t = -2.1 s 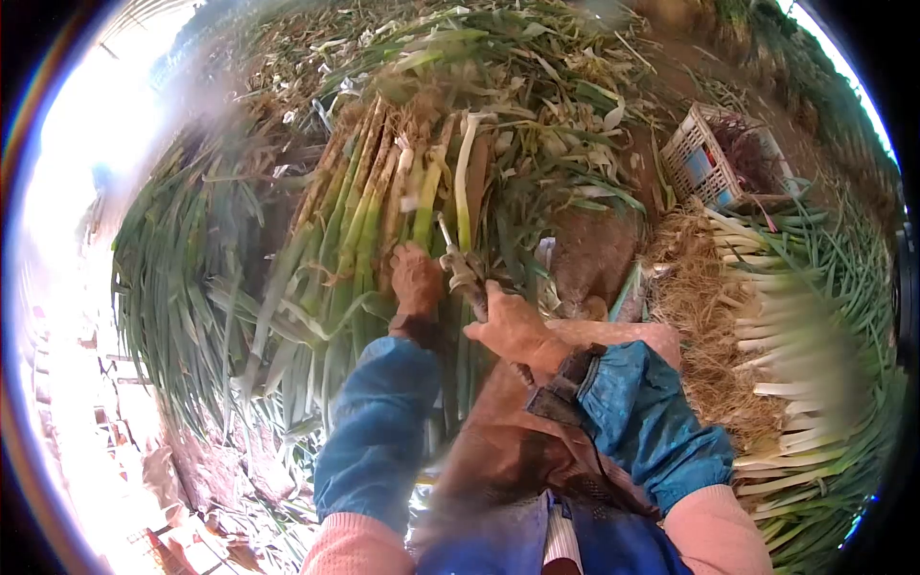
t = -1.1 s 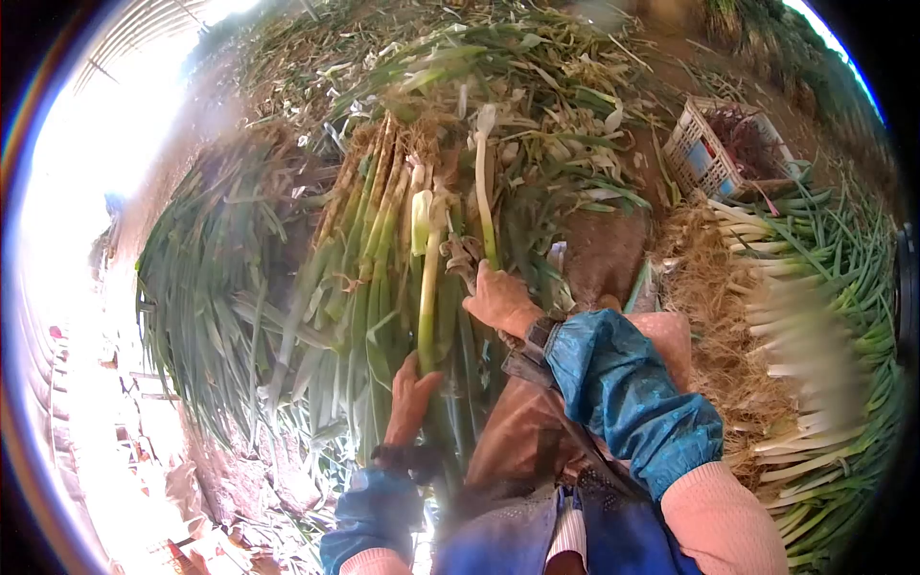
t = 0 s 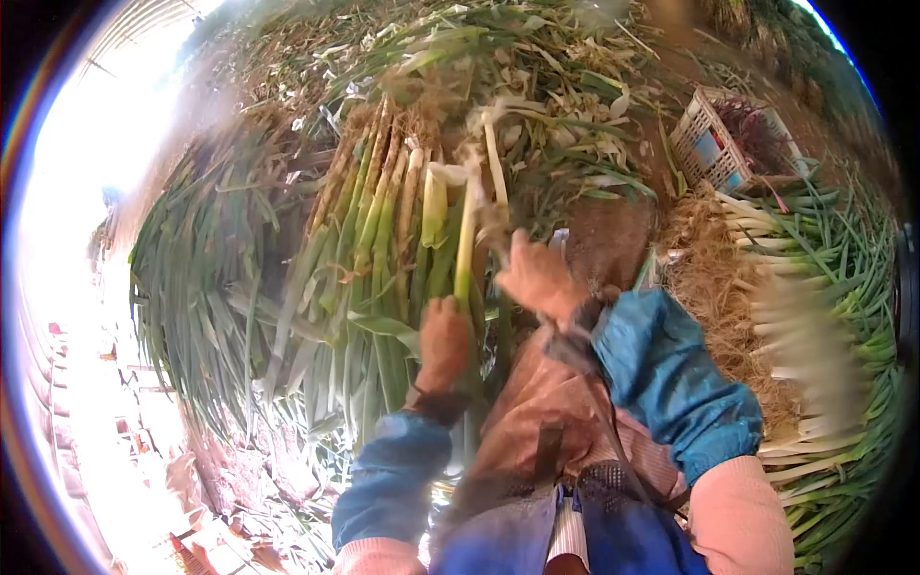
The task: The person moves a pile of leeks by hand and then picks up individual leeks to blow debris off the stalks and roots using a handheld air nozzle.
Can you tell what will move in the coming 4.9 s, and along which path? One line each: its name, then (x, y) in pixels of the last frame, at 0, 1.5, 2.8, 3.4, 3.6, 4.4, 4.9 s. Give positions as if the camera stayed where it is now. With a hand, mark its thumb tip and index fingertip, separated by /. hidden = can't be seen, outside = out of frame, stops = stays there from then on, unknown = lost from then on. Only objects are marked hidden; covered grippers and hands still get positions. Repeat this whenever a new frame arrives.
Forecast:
handheld air nozzle: (496, 230) (482, 292) (469, 210) (523, 187) (515, 227) (480, 211) (458, 201)
leek 1: (463, 280) (467, 273) (481, 333) (442, 181) (432, 200) (421, 228) (426, 247)
leek 2: (425, 256) (441, 258) (458, 314) (425, 176) (407, 192) hidden hidden
left hand: (464, 314)/(455, 307) (445, 274)/(436, 272) (457, 341)/(448, 334) (442, 201)/(437, 205) (435, 213)/(428, 217) (434, 247)/(430, 251) (436, 263)/(431, 265)
right hand: (508, 273)/(523, 252) (501, 346)/(514, 310) (483, 235)/(493, 216) (538, 234)/(555, 211) (534, 276)/(548, 248) (492, 225)/(496, 217) (473, 230)/(480, 209)

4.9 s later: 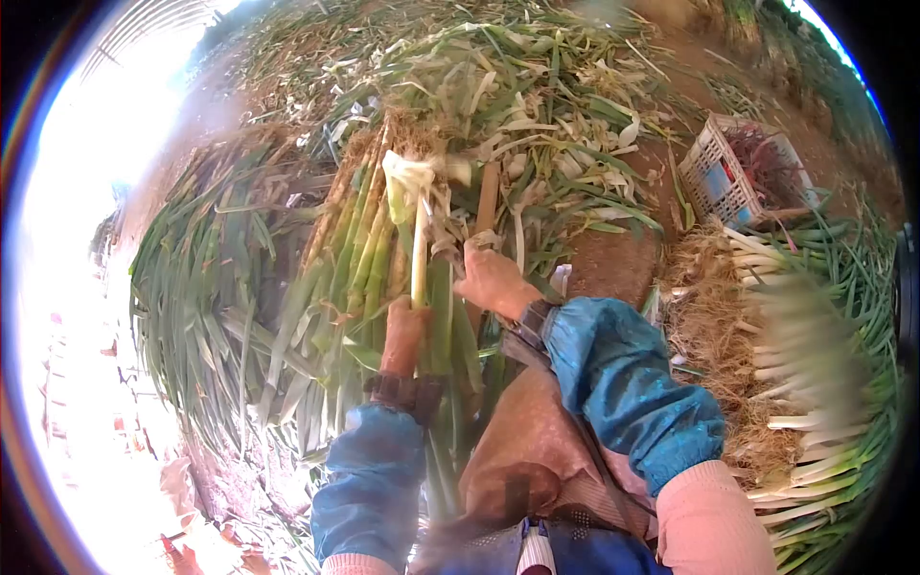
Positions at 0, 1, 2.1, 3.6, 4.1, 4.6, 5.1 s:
handheld air nozzle: (453, 247) (446, 310) (463, 367) (450, 289) (423, 331) (430, 322) (411, 308)
leek 1: (418, 295) (452, 321) stops
leek 3: hidden (397, 331) (412, 334) (422, 357) (400, 340) stops
leek 4: hidden hidden hidden (373, 286) (368, 288) (392, 371) (403, 426)
left hand: (429, 309)/(424, 310) (404, 384)/(393, 377) (416, 365)/(407, 355) (423, 365)/(422, 352) (371, 300)/(361, 300) (400, 397)/(392, 391) (413, 451)/(409, 445)
right hand: (467, 279)/(475, 256) (464, 358)/(477, 330) (489, 419)/(498, 382) (471, 337)/(484, 303) (447, 379)/(459, 340) (453, 368)/(468, 331) (432, 349)/(444, 317)

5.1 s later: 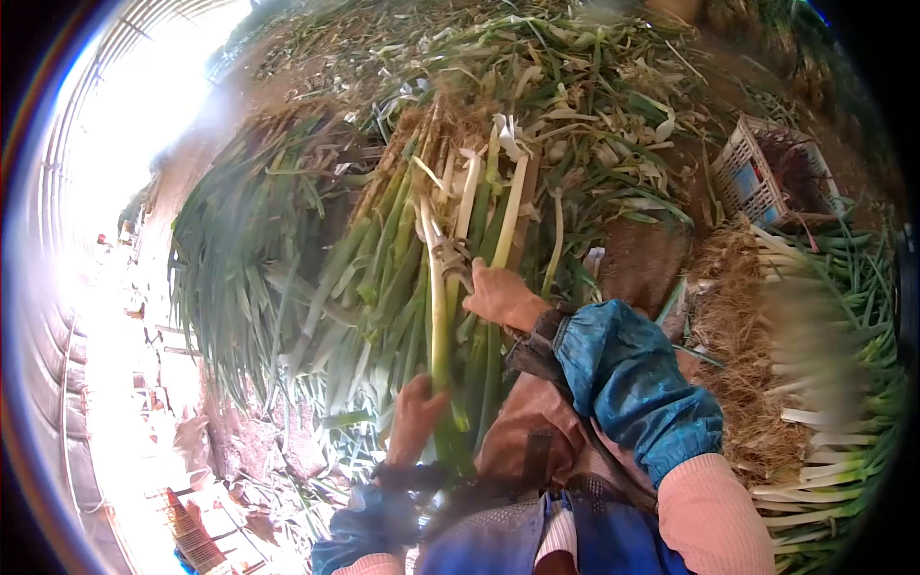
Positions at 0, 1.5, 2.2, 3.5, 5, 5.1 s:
handheld air nozzle: (454, 260) (478, 272) (471, 247) (455, 321) (465, 278) (463, 271)
leek 4: (440, 352) (492, 266) stops
leek 5: (401, 252) (435, 286) (446, 353) (456, 302) stops
leek 6: hidden hidden (416, 276) (418, 294) (440, 330) (441, 334)
left hand: (442, 394)/(438, 389) (437, 313)/(423, 302) (446, 404)/(437, 396) (426, 310)/(417, 306) (444, 364)/(433, 346) (445, 375)/(434, 354)
right hand: (470, 299)/(484, 272) (491, 310)/(507, 282) (484, 283)/(499, 260) (482, 369)/(493, 334) (477, 318)/(494, 293) (473, 310)/(491, 287)

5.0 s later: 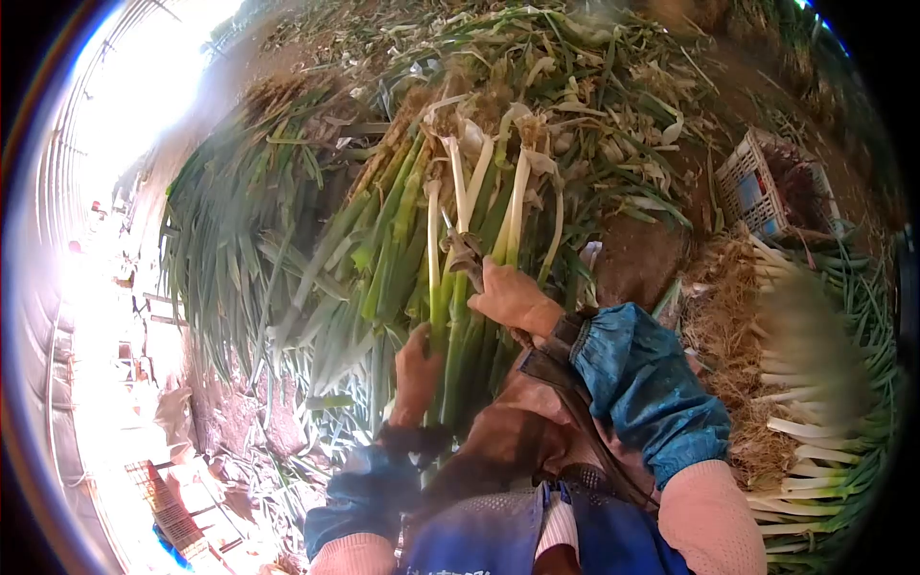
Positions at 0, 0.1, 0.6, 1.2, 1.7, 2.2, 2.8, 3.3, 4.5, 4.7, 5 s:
handheld air nozzle: (466, 257) (464, 250) (474, 243) (476, 228) (489, 232) (515, 204) (467, 278) (467, 294) (481, 259) (479, 267) (482, 268)
leek 5: (461, 285) (461, 285) (457, 261) (453, 237) (468, 283) (469, 297) (498, 252) stops
leek 6: (436, 309) (436, 312) (449, 284) (444, 235) (459, 279) (456, 291) (482, 247) stops
leek 7: hidden hidden hidden hidden hidden (426, 241) (426, 241) (416, 267) (435, 320) (449, 322) (449, 320)
left hand: (437, 344)/(427, 325) (437, 356)/(428, 334) (461, 332)/(449, 319) (472, 270)/(452, 259) (477, 324)/(468, 299) (483, 340)/(476, 318) (429, 267)/(425, 261) (420, 282)/(414, 264) (451, 359)/(444, 336) (456, 356)/(448, 332) (461, 354)/(450, 331)
right hand: (475, 299)/(493, 275) (471, 291)/(491, 269) (484, 281)/(500, 259) (488, 264)/(503, 242) (496, 268)/(516, 242) (511, 251)/(533, 232) (483, 317)/(497, 288) (485, 342)/(497, 308) (491, 305)/(509, 278) (489, 311)/(507, 280) (495, 313)/(512, 285)

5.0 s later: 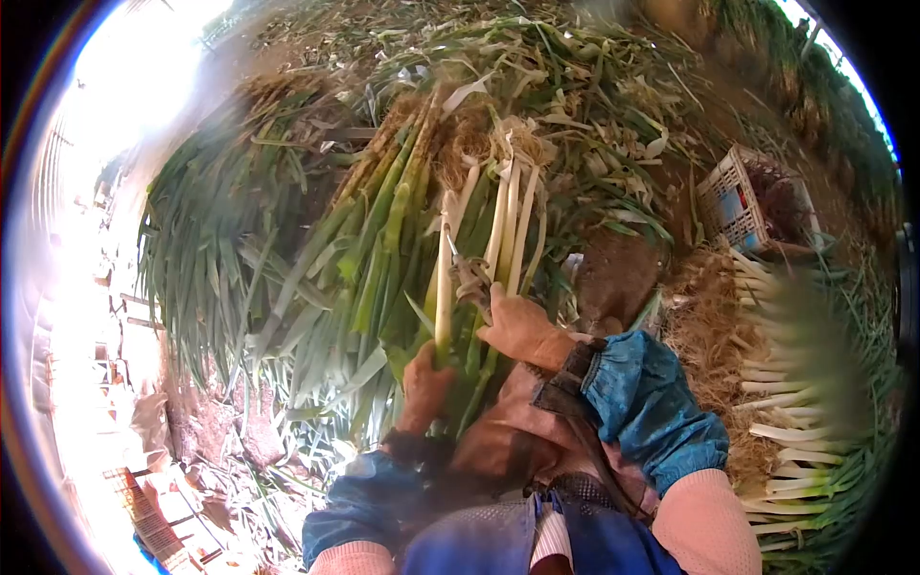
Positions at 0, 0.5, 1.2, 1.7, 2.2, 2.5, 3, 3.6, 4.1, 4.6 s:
handheld air nozzle: (471, 280) (472, 262) (501, 220) (476, 243) (457, 272) (454, 275) (459, 319) (458, 260) (450, 259) (441, 234)
leek 7: (443, 333) (446, 333) (468, 312) (484, 245) stops
leek 8: (392, 237) (392, 237) (392, 237) (400, 210) (423, 245) (418, 278) (414, 273) (426, 274) (422, 295) (425, 309)
left hand: (449, 367)/(437, 343) (451, 369)/(437, 344) (467, 349)/(458, 329) (398, 228)/(394, 222) (426, 280)/(412, 266) (430, 317)/(406, 301) (413, 310)/(401, 297) (422, 298)/(412, 294) (421, 322)/(407, 312) (423, 342)/(406, 323)
right hand: (485, 326)/(502, 297) (482, 309)/(498, 282) (496, 266)/(517, 248) (479, 298)/(499, 270) (469, 315)/(487, 283) (467, 330)/(484, 297) (480, 375)/(494, 337) (469, 308)/(490, 279) (464, 304)/(480, 270) (456, 273)/(469, 252)

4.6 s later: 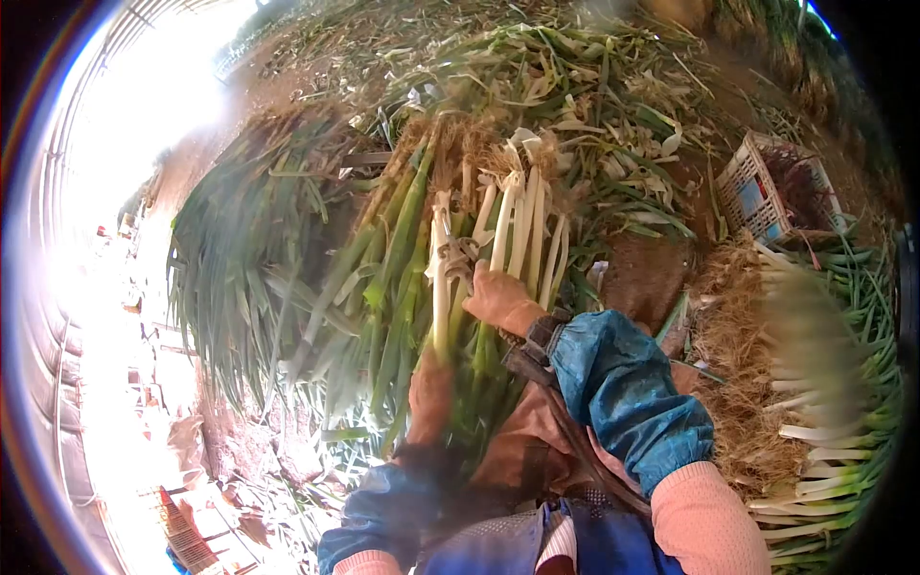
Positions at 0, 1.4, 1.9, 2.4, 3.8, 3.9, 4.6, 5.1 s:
handheld air nozzle: (459, 257) (479, 293) (465, 325) (475, 309) (493, 287) (493, 284) (484, 290) (506, 272)
leek 8: (440, 338) (444, 301) (444, 301) (444, 301) hidden hidden hidden hidden
leek 9: hidden (419, 259) (431, 309) (436, 275) (457, 295) (467, 289) (483, 265) (483, 265)
left hand: (447, 364)/(431, 346) (416, 282)/(409, 277) (441, 319)/(442, 299) (446, 290)/(434, 286) (470, 310)/(453, 295) (481, 317)/(464, 299) (450, 287)/(442, 274) (473, 262)/(469, 255)
right hand: (475, 295)/(488, 273) (489, 345)/(507, 313) (487, 376)/(501, 341) (494, 359)/(510, 329) (502, 337)/(521, 301) (505, 327)/(523, 295) (492, 333)/(507, 310) (504, 314)/(526, 304)

